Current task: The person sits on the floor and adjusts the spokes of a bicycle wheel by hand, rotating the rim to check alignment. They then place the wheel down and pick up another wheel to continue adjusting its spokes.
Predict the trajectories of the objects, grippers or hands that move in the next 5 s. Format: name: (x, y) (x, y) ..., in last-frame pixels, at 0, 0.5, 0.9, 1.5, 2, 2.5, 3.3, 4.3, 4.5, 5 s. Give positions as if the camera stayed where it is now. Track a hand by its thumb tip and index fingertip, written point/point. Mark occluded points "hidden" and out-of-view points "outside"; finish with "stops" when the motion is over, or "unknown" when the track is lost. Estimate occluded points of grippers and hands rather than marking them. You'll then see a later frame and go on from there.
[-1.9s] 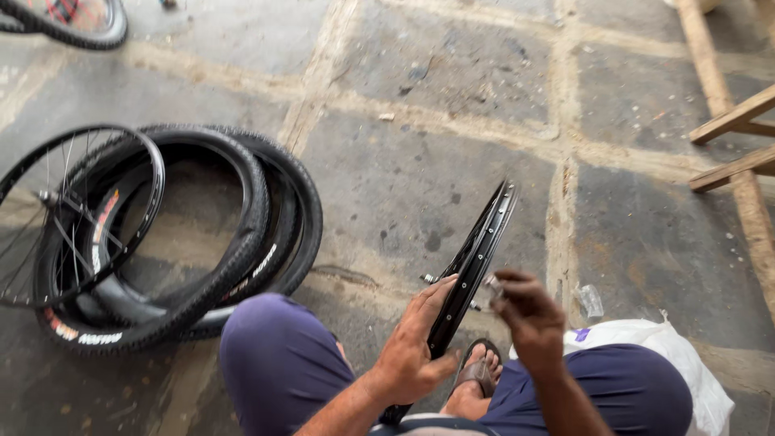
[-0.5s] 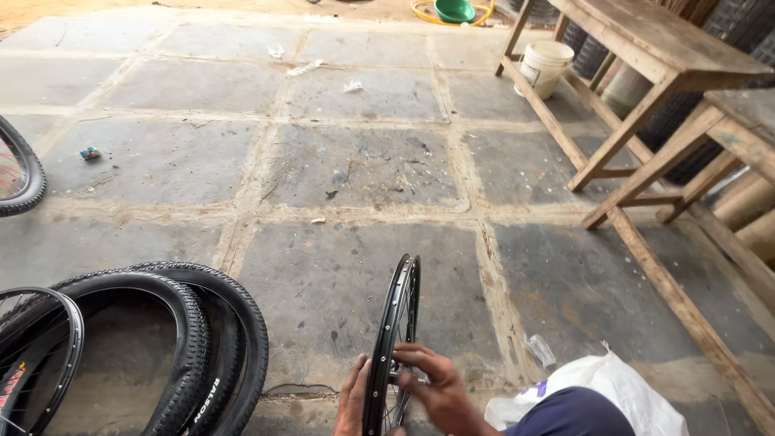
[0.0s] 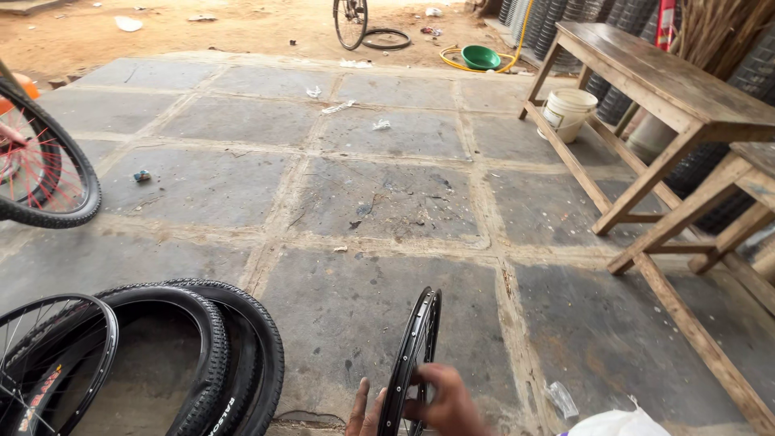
black spoked bicycle wheel without tire: (412, 378) (425, 368) (412, 400) (415, 395) (424, 395) (422, 392) (415, 387) (415, 392) (417, 392) (424, 393)
left hand: (393, 411)/(390, 383) (405, 390)/(402, 375) outside/(389, 400) outside/(380, 401) outside/(392, 402) outside/(387, 399) outside/(394, 397) outside/(382, 403) stops
right hand: (402, 404)/(401, 381) (405, 377)/(398, 361) (418, 409)/(404, 386) (401, 399)/(421, 403) (443, 409)/(414, 391) (418, 413)/(429, 382) (429, 404)/(417, 373) (428, 406)/(415, 374) (418, 416)/(428, 388) (438, 413)/(435, 399)

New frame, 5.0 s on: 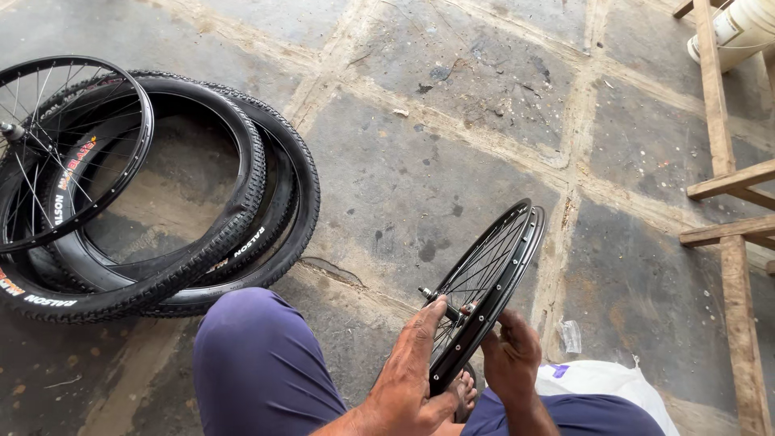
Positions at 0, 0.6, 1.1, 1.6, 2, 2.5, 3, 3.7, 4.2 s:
small silver spoke wrench: (467, 309) (466, 312) (465, 315) (500, 321) (493, 332) (484, 345) (487, 345) (492, 346) hidden
left hand: (455, 388)/(435, 304) (452, 391)/(432, 304) (450, 394)/(433, 306) (447, 393)/(456, 327) (462, 389)/(450, 295) (478, 393)/(440, 297) (477, 393)/(438, 300) (481, 396)/(446, 303) (482, 399)/(444, 303)
right hand: (479, 323)/(481, 309) (473, 336)/(470, 299) (474, 332)/(490, 307) (506, 336)/(507, 321) (483, 327)/(466, 302) (453, 326)/(479, 328) (469, 343)/(461, 307) (451, 328)/(480, 328) (481, 337)/(470, 314)

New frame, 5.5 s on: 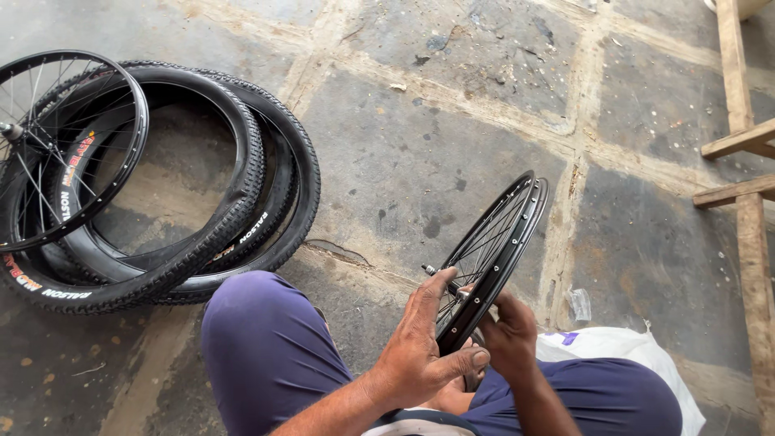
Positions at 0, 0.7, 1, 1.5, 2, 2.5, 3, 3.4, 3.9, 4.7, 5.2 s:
black spoked bicycle wheel without tire: (475, 279) (478, 278) (470, 273) (456, 273) (453, 275) (464, 297) (473, 287) (478, 292) (478, 293) (472, 287) (475, 294)
small silver spoke wrench: hidden (495, 311) (481, 298) (464, 283) (476, 284) (475, 296) (475, 309) (474, 319) hidden hidden hidden
left hand: (483, 357)/(443, 270) (485, 356)/(446, 271) (478, 348)/(441, 268) (475, 308)/(457, 270) (440, 347)/(424, 286) (443, 355)/(432, 286) (455, 355)/(424, 279) (470, 364)/(434, 281) (469, 366)/(432, 285) (469, 360)/(431, 281) (473, 368)/(433, 286)
right hand: (475, 306)/(476, 286) (452, 282)/(483, 296) (466, 298)/(475, 289) (472, 290)/(473, 281) (482, 298)/(482, 287) (470, 293)/(452, 282) (467, 328)/(456, 279) (448, 300)/(478, 309) (475, 306)/(466, 284) (468, 298)/(458, 284) (477, 315)/(466, 291)

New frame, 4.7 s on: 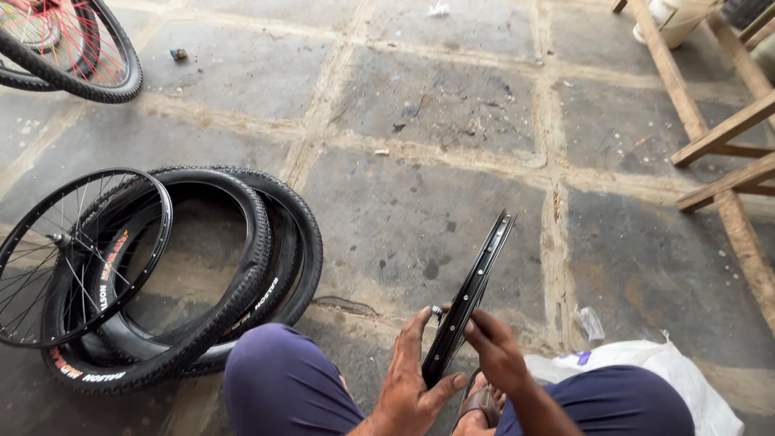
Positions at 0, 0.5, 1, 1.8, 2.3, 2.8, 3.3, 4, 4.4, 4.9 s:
left hand: (462, 377)/(420, 312) (465, 382)/(422, 315) (468, 382)/(425, 312) (472, 328)/(457, 257) (449, 385)/(433, 308) (457, 381)/(433, 303) (470, 382)/(435, 305) (472, 379)/(435, 305) (466, 377)/(428, 305) (466, 372)/(428, 302)
right hand: (462, 325)/(452, 314) (468, 337)/(455, 317) (463, 350)/(453, 312) (473, 321)/(463, 314) (465, 322)/(451, 308) (443, 322)/(470, 330) (482, 341)/(462, 316) (447, 325)/(447, 301) (470, 341)/(448, 314) (451, 325)/(464, 314)

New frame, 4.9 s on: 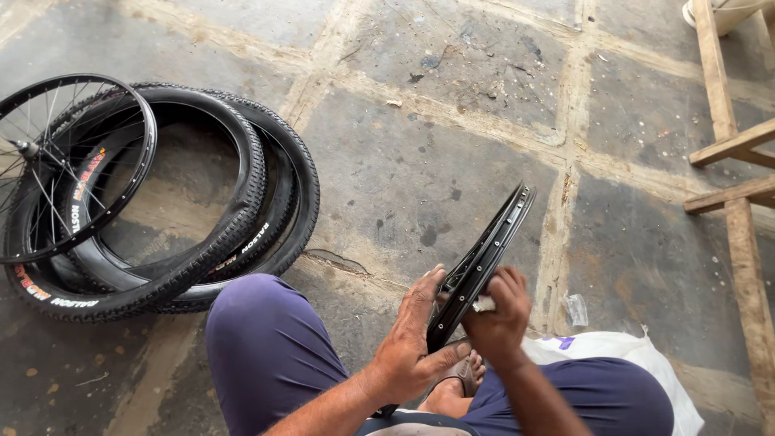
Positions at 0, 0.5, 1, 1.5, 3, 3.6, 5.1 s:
black spoked bicycle wheel without tire: (467, 286) (467, 289) (474, 286) (472, 289) (455, 293) (463, 299) (481, 296)
left hand: (467, 349)/(435, 271) (469, 352)/(436, 274) (473, 351)/(441, 272) (473, 355)/(443, 275) (450, 343)/(444, 267) (444, 372)/(440, 301) (475, 361)/(447, 283)
right hand: (454, 297)/(471, 288) (475, 319)/(468, 292) (454, 304)/(465, 286) (446, 293)/(452, 272) (493, 306)/(490, 292) (479, 302)/(464, 279) (472, 312)/(477, 301)

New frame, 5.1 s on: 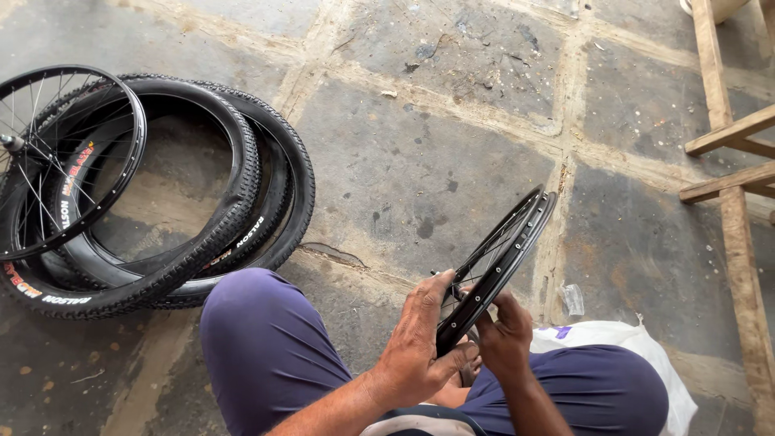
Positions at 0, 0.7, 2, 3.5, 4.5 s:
black spoked bicycle wheel without tire: (480, 286) (472, 286) (465, 281) (466, 282) (476, 279)
left hand: (474, 351)/(445, 274) (472, 346)/(439, 272) (466, 347)/(431, 273) (477, 329)/(442, 250) (462, 328)/(446, 263)
right hand: (470, 302)/(475, 291) (456, 297)/(476, 293) (462, 305)/(456, 277) (460, 302)/(462, 287) (463, 303)/(469, 273)

